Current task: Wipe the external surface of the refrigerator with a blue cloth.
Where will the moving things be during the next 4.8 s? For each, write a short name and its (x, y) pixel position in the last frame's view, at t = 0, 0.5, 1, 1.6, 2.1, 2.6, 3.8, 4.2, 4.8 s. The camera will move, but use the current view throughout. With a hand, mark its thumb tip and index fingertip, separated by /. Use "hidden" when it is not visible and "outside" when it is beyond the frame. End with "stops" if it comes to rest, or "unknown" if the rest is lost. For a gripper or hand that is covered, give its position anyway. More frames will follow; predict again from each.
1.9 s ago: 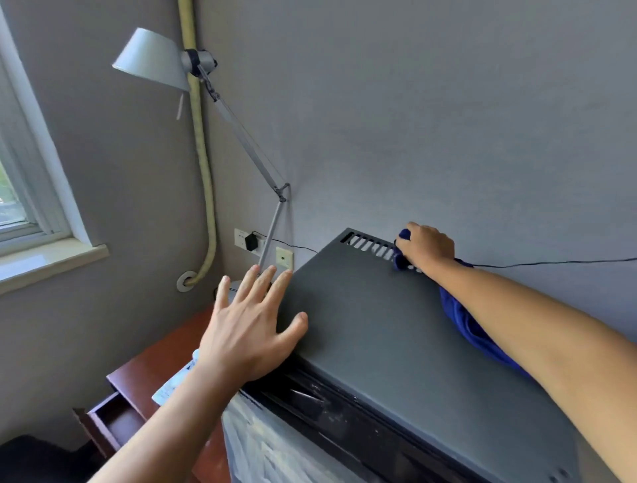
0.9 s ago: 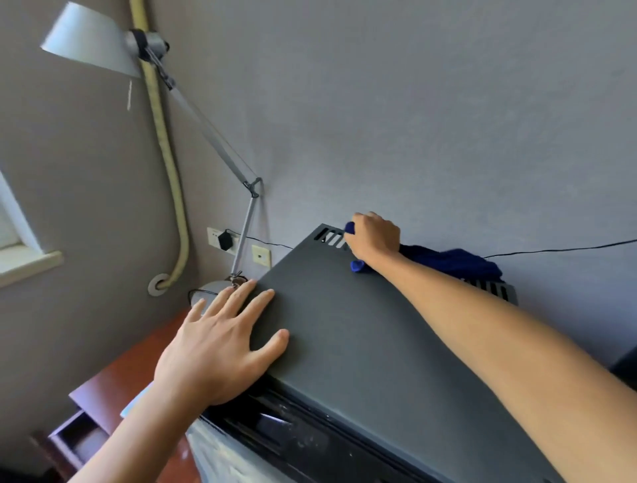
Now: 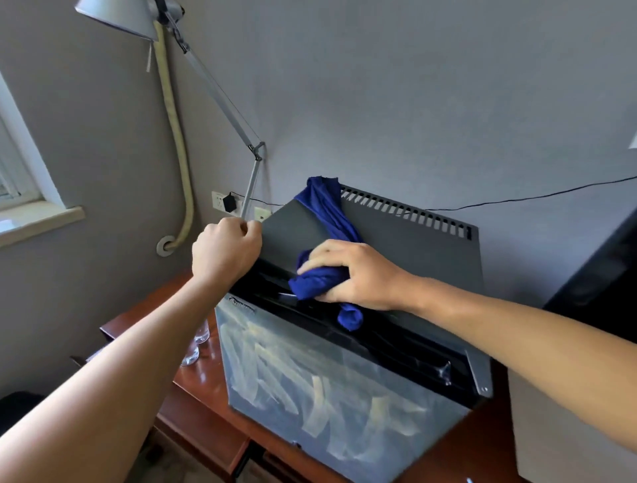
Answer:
blue cloth: (330, 239) (327, 242) (331, 248) (374, 274) (378, 278) (390, 289) outside (632, 337) outside
left hand: (249, 223)/(245, 248) (226, 201)/(256, 226) (298, 263)/(303, 241) (291, 251)/(305, 238) (292, 271)/(298, 238) (264, 241)/(295, 238) (372, 281)/(374, 254) (467, 281)/(465, 259) (486, 280)/(471, 260)
right hand: (316, 299)/(302, 272) (282, 309)/(266, 288) (306, 318)/(292, 285) (338, 354)/(319, 297) (381, 357)/(350, 317) (386, 366)/(359, 321) outside outside outside

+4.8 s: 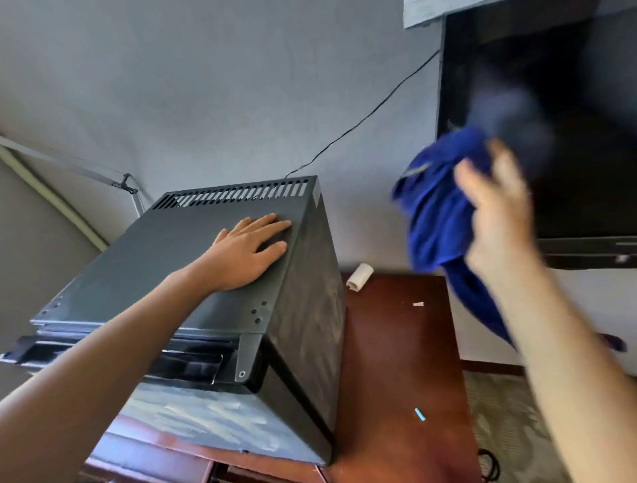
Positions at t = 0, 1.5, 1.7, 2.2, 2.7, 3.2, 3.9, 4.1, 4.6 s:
blue cloth: (443, 214) (296, 247) (337, 306) (333, 285) (302, 297) (330, 266) (329, 309) (343, 294) (328, 369)
left hand: (285, 241)/(290, 221) (286, 228)/(297, 204) (286, 224)/(299, 204) (288, 223)/(299, 203) (288, 224)/(299, 203) (289, 223)/(299, 203) (294, 224)/(300, 202) (299, 225)/(300, 203) (300, 226)/(300, 204)
right hand: (433, 186)/(439, 162) (288, 250)/(301, 223) (313, 179)/(313, 183) (302, 283)/(306, 255) (303, 289)/(313, 261) (323, 217)/(322, 211) (315, 226)/(320, 211) (322, 210)/(312, 214) (280, 395)/(287, 349)

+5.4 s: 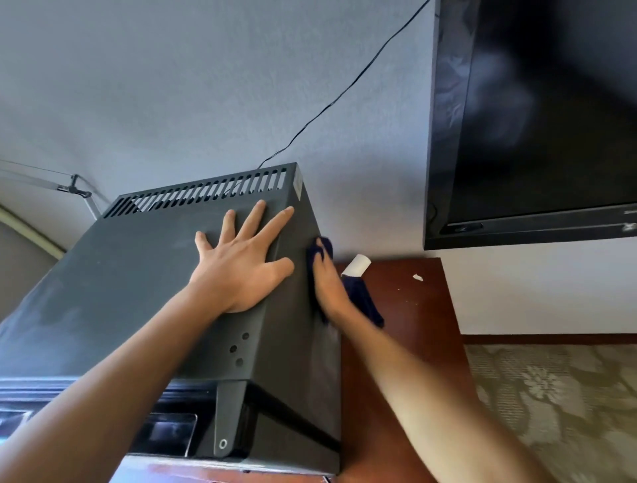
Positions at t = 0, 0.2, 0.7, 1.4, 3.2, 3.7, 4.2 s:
blue cloth: (343, 287) (339, 359) (350, 365) (346, 386) (352, 344) (353, 351) (354, 357)
left hand: (286, 260)/(290, 205) (283, 261)/(290, 209) (299, 271)/(308, 246) (297, 277)/(300, 268) (299, 270)/(310, 243) (297, 275)/(312, 249) (298, 271)/(310, 242)
right hand: (315, 250)/(318, 236) (302, 378)/(310, 344) (317, 264)/(319, 251) (305, 401)/(312, 354) (330, 265)/(320, 265) unknown

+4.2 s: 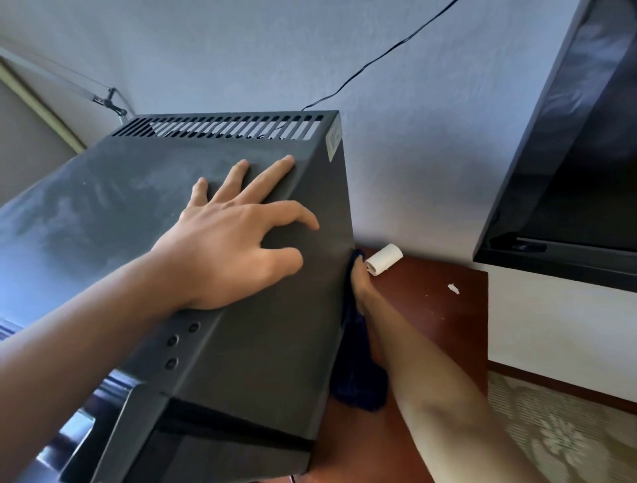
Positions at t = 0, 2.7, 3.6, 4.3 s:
blue cloth: (356, 354) outside outside outside
gray mini refrigerator door with black trim: (85, 453) (85, 453) outside outside
left hand: (291, 258)/(326, 220) outside outside outside
right hand: (353, 254)/(344, 265) outside outside outside

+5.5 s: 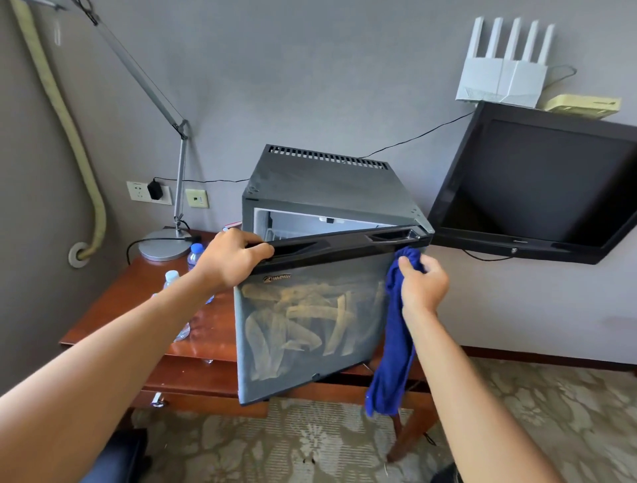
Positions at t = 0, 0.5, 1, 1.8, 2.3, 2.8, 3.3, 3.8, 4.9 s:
blue cloth: (398, 334) (248, 387) (258, 356) (243, 414) (253, 375) (253, 435) (252, 428) (243, 421) (445, 342)
gray mini refrigerator door with black trim: (318, 314) (325, 307) (323, 311) (324, 309) (329, 313) (327, 309) (326, 308) (327, 306) (342, 307)
left hand: (269, 245)/(252, 261) (269, 246)/(250, 261) (269, 244)/(249, 259) (268, 244)/(257, 264) (269, 247)/(254, 266) (270, 247)/(251, 264) (271, 247)/(256, 264) (267, 243)/(261, 235) (416, 334)/(426, 324)
right hand: (400, 259)/(408, 258) (250, 289)/(261, 279) (309, 272)/(320, 265) (255, 361)/(256, 356) (248, 287)/(251, 279) (258, 388)/(266, 386) (256, 372)/(265, 372) (254, 387)/(262, 381) (517, 361)/(519, 354)

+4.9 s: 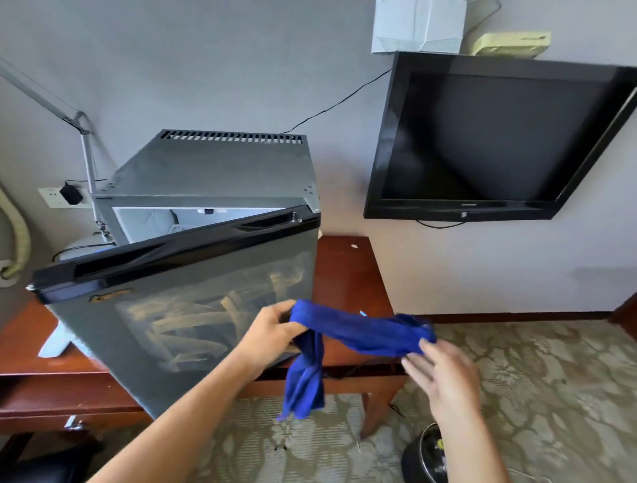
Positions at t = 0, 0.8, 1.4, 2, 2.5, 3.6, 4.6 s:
blue cloth: (338, 334) (318, 342) (275, 289) (101, 369) (327, 283) (144, 322) (178, 417)
gray mini refrigerator door with black trim: (204, 314) (204, 314) (190, 309) (187, 306) (181, 308) (192, 304) (194, 302)
left hand: (304, 329)/(315, 317) (226, 262)/(236, 250) (190, 252)/(215, 222) (183, 245)/(210, 223) (183, 238)/(209, 219) (183, 237)/(209, 219) (183, 244)/(209, 220)
right hand: (417, 345)/(421, 337) (333, 302)/(333, 293) (283, 256)/(292, 257) (156, 308)/(170, 285) (301, 263)/(315, 251) (147, 329)/(144, 312) (189, 388)/(198, 391)

